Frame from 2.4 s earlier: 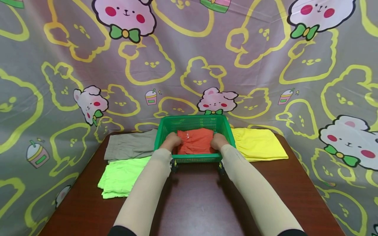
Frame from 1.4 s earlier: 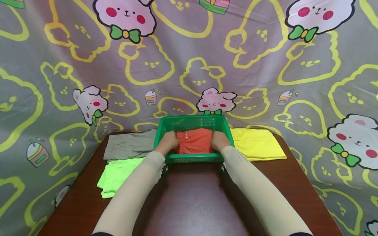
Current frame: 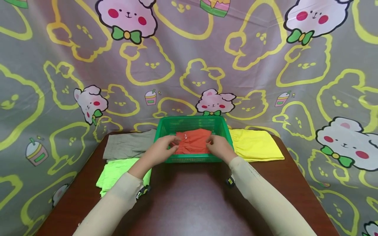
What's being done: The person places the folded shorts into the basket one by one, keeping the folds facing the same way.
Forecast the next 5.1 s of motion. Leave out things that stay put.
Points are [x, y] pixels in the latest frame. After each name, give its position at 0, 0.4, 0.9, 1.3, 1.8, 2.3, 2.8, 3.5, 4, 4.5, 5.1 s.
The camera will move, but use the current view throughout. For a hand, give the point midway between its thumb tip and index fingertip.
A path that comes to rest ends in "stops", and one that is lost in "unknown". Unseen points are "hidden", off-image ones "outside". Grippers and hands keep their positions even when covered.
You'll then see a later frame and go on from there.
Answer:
left hand: [180, 145] [175, 149] [171, 155] [169, 159] [162, 167] [149, 172] [140, 174] [126, 176] [121, 176] [117, 174] [117, 176]
right hand: [206, 143] [205, 144] [203, 145] [200, 147] [193, 153] [182, 162] [168, 171] [154, 177] [151, 178] [147, 180] [142, 180]

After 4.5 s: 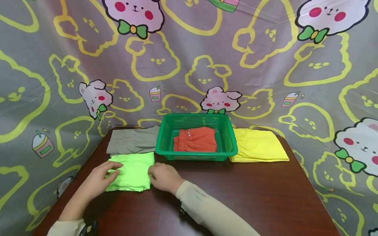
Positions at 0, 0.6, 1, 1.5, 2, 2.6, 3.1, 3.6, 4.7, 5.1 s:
neon green folded shorts: [130, 172] [130, 172] [130, 171] [131, 172] [131, 172] [134, 172] [139, 173] [143, 174] [152, 177] [156, 178]
left hand: [121, 169] [120, 171] [123, 172] [125, 175] [126, 175] [130, 176] [135, 177] [140, 178] [148, 182] [152, 183]
right hand: [150, 177] [145, 177] [143, 178] [144, 182] [146, 183] [150, 183] [155, 184] [160, 185] [169, 188] [173, 190]

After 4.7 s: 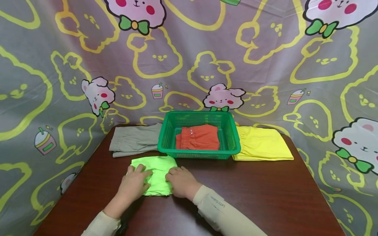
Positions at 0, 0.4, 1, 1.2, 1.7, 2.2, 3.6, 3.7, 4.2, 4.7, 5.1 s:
neon green folded shorts: [152, 175] [157, 176] [161, 177] [162, 177] [166, 178] [171, 177] [182, 178] [183, 178] [188, 178] [194, 178] [198, 177]
left hand: [150, 179] [154, 181] [159, 181] [160, 181] [164, 181] [169, 181] [180, 181] [181, 181] [186, 180] [191, 181] [196, 181]
right hand: [171, 187] [175, 188] [180, 188] [181, 188] [185, 189] [190, 189] [201, 190] [202, 190] [207, 190] [212, 191] [217, 191]

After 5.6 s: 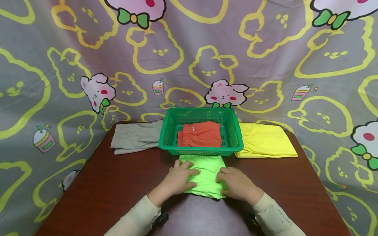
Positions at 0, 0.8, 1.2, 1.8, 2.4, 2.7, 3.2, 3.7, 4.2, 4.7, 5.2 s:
left hand: [199, 179] [198, 177] [198, 177] [187, 166] [184, 164] [185, 167] [186, 168] [188, 165] stops
right hand: [220, 189] [219, 187] [216, 186] [218, 175] [224, 173] [224, 178] [223, 177] [223, 177] stops

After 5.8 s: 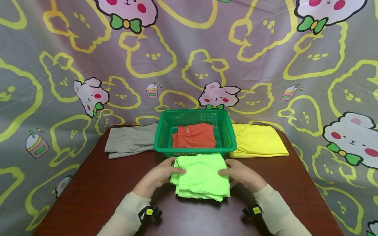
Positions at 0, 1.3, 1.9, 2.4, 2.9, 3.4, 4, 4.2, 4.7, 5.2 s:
neon green folded shorts: [201, 176] [201, 172] [200, 167] [199, 163] [198, 160] [200, 153] [198, 143] [198, 141] [198, 135] [199, 130]
left hand: [183, 166] [181, 160] [179, 157] [177, 154] [175, 151] [177, 143] [177, 132] [177, 130] [178, 125] [178, 120]
right hand: [219, 172] [221, 167] [221, 162] [221, 159] [222, 155] [222, 147] [220, 138] [219, 136] [219, 128] [220, 123]

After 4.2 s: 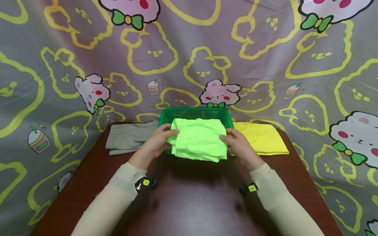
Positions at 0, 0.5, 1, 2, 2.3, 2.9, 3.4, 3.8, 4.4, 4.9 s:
neon green folded shorts: [199, 139] [199, 133] [200, 128] [198, 123] [199, 124] [198, 127] [197, 129] stops
left hand: [178, 128] [179, 123] [179, 118] [179, 114] [179, 115] [179, 118] [179, 121] [180, 122] [180, 123] [179, 125]
right hand: [220, 134] [220, 126] [221, 122] [218, 117] [218, 117] [216, 121] [214, 124] [214, 124] [215, 125] [216, 127]

